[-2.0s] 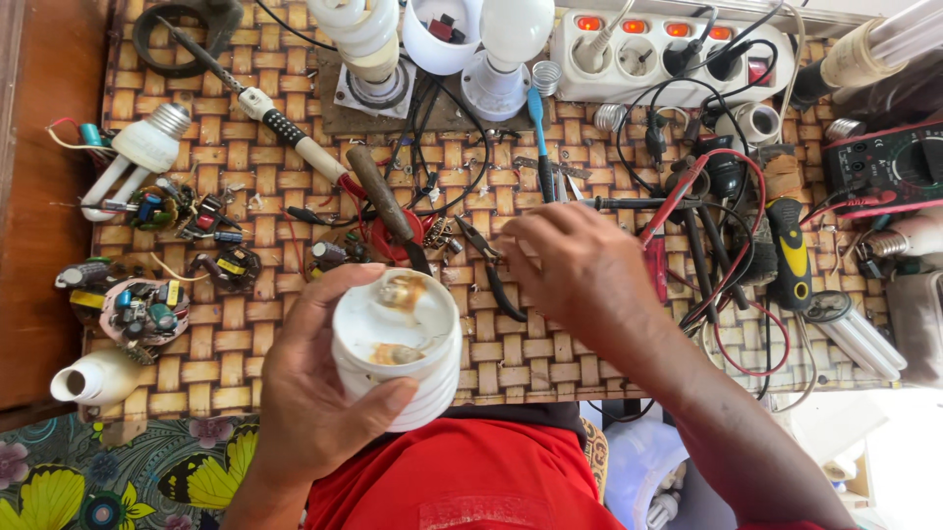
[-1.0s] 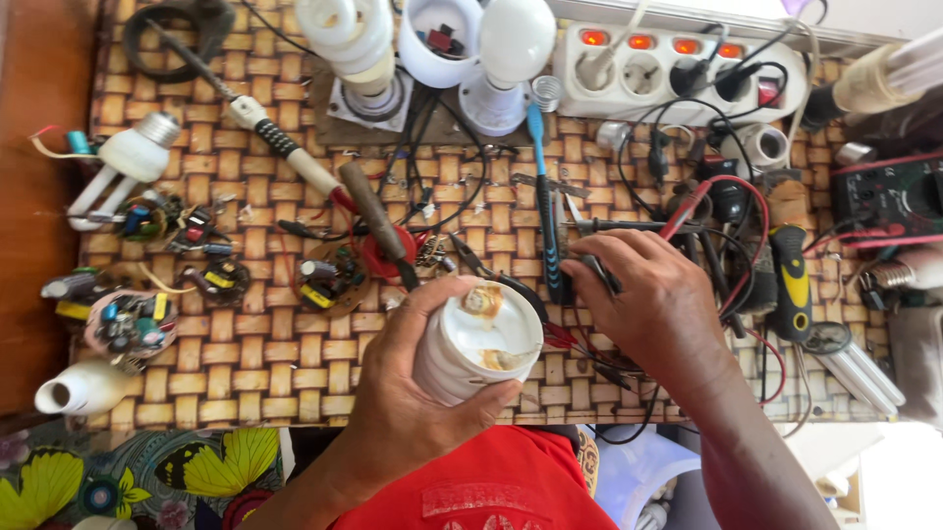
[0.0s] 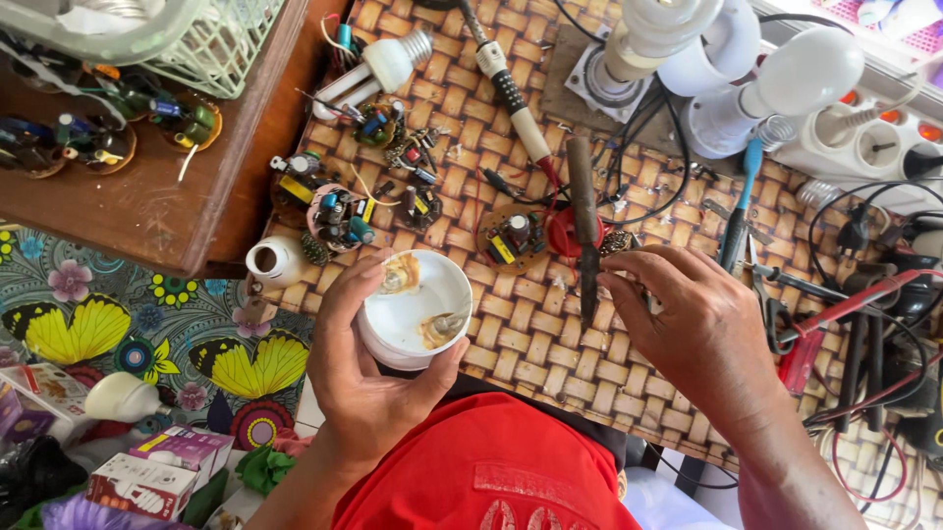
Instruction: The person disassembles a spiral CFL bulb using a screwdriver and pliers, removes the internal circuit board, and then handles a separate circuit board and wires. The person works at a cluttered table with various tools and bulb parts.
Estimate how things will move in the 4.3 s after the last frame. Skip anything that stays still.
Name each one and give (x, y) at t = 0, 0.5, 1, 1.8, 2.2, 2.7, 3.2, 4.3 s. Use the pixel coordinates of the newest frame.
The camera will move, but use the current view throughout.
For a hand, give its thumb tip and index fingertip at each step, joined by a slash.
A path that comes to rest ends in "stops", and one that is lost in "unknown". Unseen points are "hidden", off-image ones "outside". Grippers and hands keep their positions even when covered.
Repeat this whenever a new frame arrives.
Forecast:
large white spiral CFL bulb: (415, 309) (398, 294) (424, 294) (516, 371) (554, 391) (531, 347) (531, 344) (570, 382)
short thin bare wire: hidden hidden hidden (609, 311) (633, 372) (649, 294) hidden (644, 357)
left hand: (455, 339)/(373, 276) (439, 330)/(358, 262) (467, 337)/(395, 253) (545, 432)/(510, 308) (585, 457)/(545, 328) (558, 406)/(518, 283) (558, 392)/(522, 284) (595, 442)/(567, 321)
right hand: (606, 274)/(610, 269) (581, 226)/(583, 218) (511, 171)/(529, 179) (627, 322)/(608, 294) (659, 375)/(657, 362) (674, 289)/(669, 272) (592, 322)/(600, 311) (678, 359)/(656, 358)

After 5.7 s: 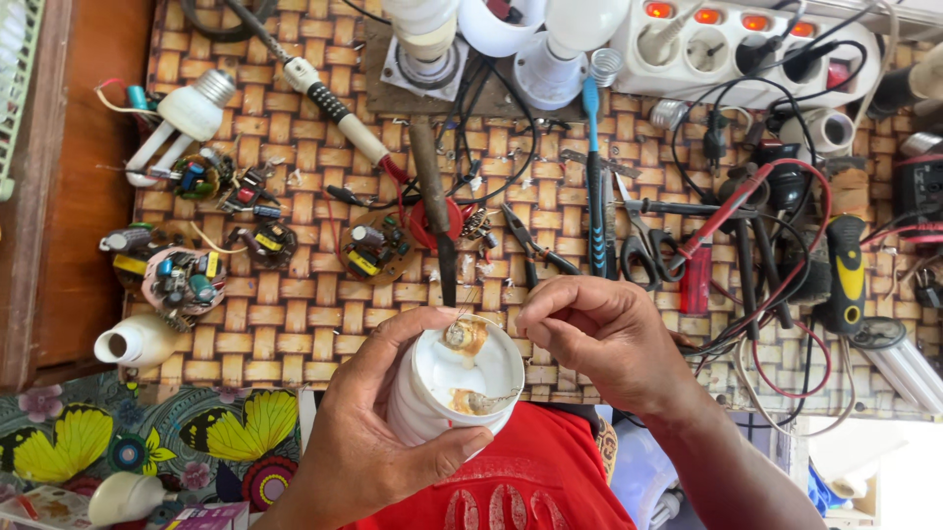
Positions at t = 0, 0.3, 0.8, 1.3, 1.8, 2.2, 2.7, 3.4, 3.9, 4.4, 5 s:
large white spiral CFL bulb: (457, 384) (484, 378) (509, 380) (519, 389) (512, 419) (508, 425) (508, 428) stops
short thin bare wire: (505, 324) (531, 320) (568, 344) (567, 341) (563, 346) (558, 357) (558, 369) (556, 369) stops
left hand: (483, 438)/(448, 319) (512, 436)/(478, 319) (536, 440)/(501, 323) (547, 450)/(518, 332) (551, 487)/(522, 353) (552, 482)/(523, 372) (550, 485)/(518, 377) (549, 486)/(519, 376) (548, 490)/(519, 380) (544, 497)/(517, 387) (545, 494)/(513, 387)
right hand: (533, 327)/(525, 328) (558, 329)/(551, 316) (583, 359)/(579, 346) (590, 345)/(580, 338) (585, 346)/(588, 333) (595, 365)/(596, 351) (593, 367)/(591, 352) (588, 367)/(584, 352) stops

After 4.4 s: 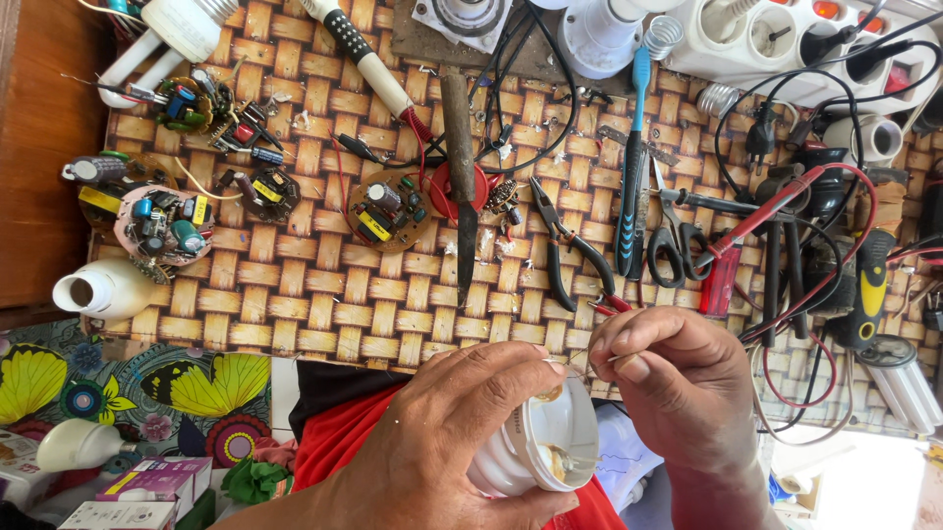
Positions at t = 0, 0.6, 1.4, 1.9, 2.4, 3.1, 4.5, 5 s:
large white spiral CFL bulb: (536, 430) (534, 429) (534, 431) (522, 395) (450, 346) (446, 343) (477, 351) (460, 350)
short thin bare wire: (586, 365) (583, 368) (573, 372) (566, 323) (487, 288) (489, 292) (526, 307) (521, 300)
left hand: (573, 502)/(555, 382) (573, 498)/(550, 382) (568, 498)/(549, 378) (551, 474)/(553, 332) (473, 401)/(473, 284) (480, 319)/(478, 290) (506, 323)/(507, 311) (480, 325)/(485, 312)
right hand: (629, 366)/(621, 351) (621, 366)/(618, 350) (608, 374)/(603, 361) (587, 328)/(592, 317) (508, 297)/(515, 284) (510, 289)/(525, 280) (581, 304)/(573, 287) (559, 292)/(564, 281)

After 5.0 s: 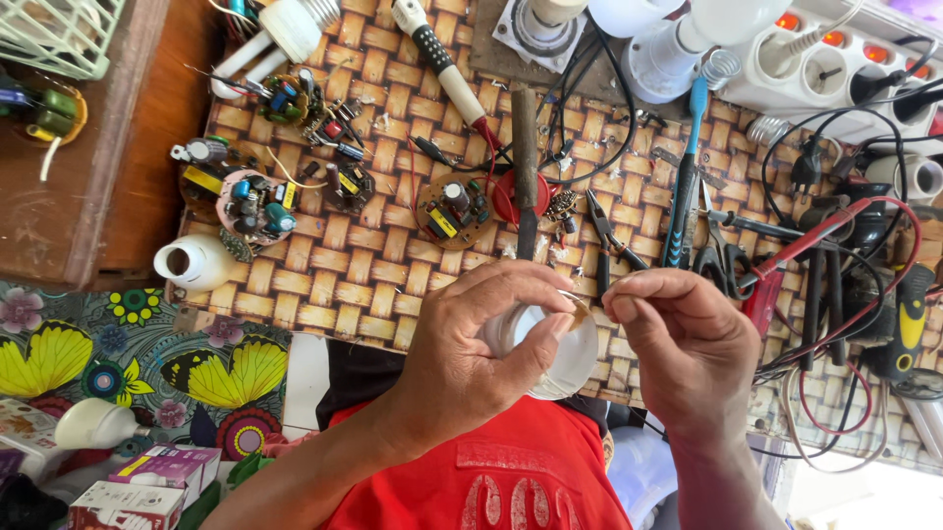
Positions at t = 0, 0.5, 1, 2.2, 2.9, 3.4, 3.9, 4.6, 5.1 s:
large white spiral CFL bulb: (544, 343) (521, 340) (478, 338) (395, 325) (359, 231) (371, 184) (366, 151) (344, 139) (344, 139)
left hand: (565, 320)/(568, 309) (531, 308)/(533, 305) (477, 295)/(489, 288) (389, 285)/(397, 278) (245, 199)/(285, 140) (272, 299)/(212, 216) (178, 289)/(159, 258) (220, 242)/(195, 223) (207, 249)/(166, 230)
right hand: (622, 300)/(626, 291) (605, 294)/(605, 282) (575, 292)/(589, 282) (503, 287)/(490, 283) (374, 310)/(406, 174) (361, 210)/(418, 191) (348, 152)/(442, 179) (275, 229)/(268, 212) (219, 225)/(223, 208)

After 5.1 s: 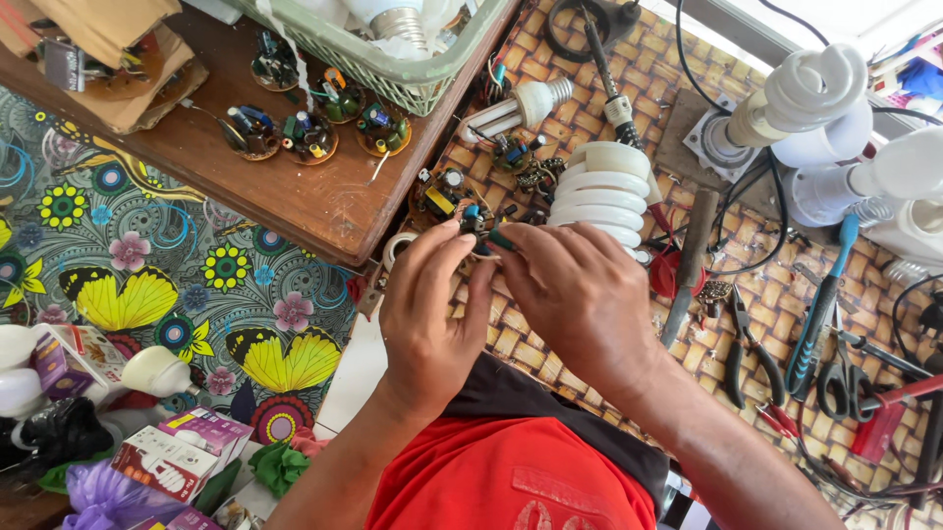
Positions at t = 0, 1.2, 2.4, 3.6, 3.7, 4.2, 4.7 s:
round pink-rimmed circuit board with teal capacitor: (480, 230) (580, 340) (530, 289) (548, 297) (548, 296) (544, 294) (510, 288)
small round circuit board with green underside: (445, 255) (445, 255) hidden (473, 300) stops
left hand: (486, 261)/(470, 240) (587, 375)/(579, 310) (453, 277)/(451, 235) (452, 310)/(471, 275) (452, 308)/(472, 275) (455, 308)/(473, 273) (455, 315)/(471, 274)
right hand: (496, 245)/(505, 233) (625, 353)/(606, 346) (548, 305)/(545, 286) (571, 318)/(568, 297) (572, 319)/(569, 298) (565, 323)/(563, 296) (537, 290)/(532, 269)

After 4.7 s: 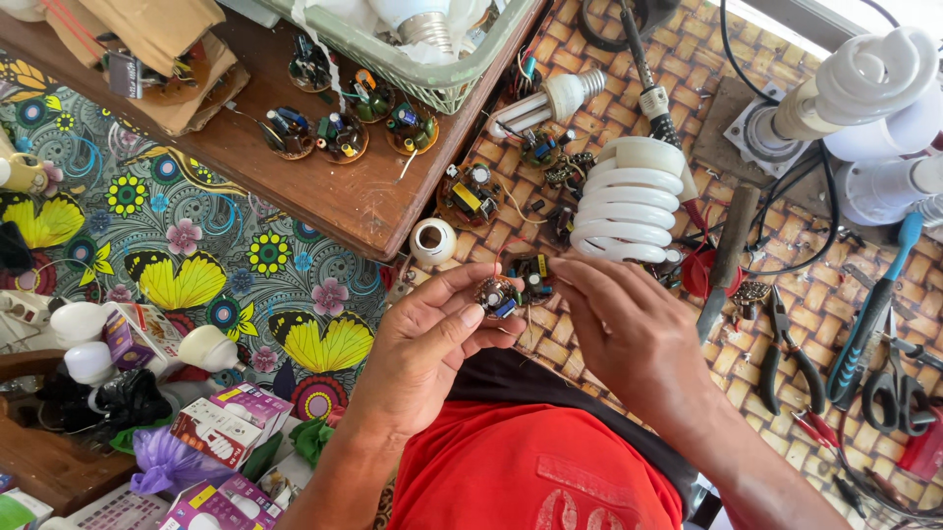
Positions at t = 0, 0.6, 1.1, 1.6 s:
small round circuit board with green underside: (498, 297) (550, 322) (549, 295) hidden
left hand: (476, 311)/(494, 270) (548, 350)/(538, 287) (551, 319)/(540, 268) (490, 306)/(487, 277)
right hand: (558, 289)/(553, 267) (578, 342)/(579, 317) (565, 304)/(566, 279) (624, 369)/(622, 358)

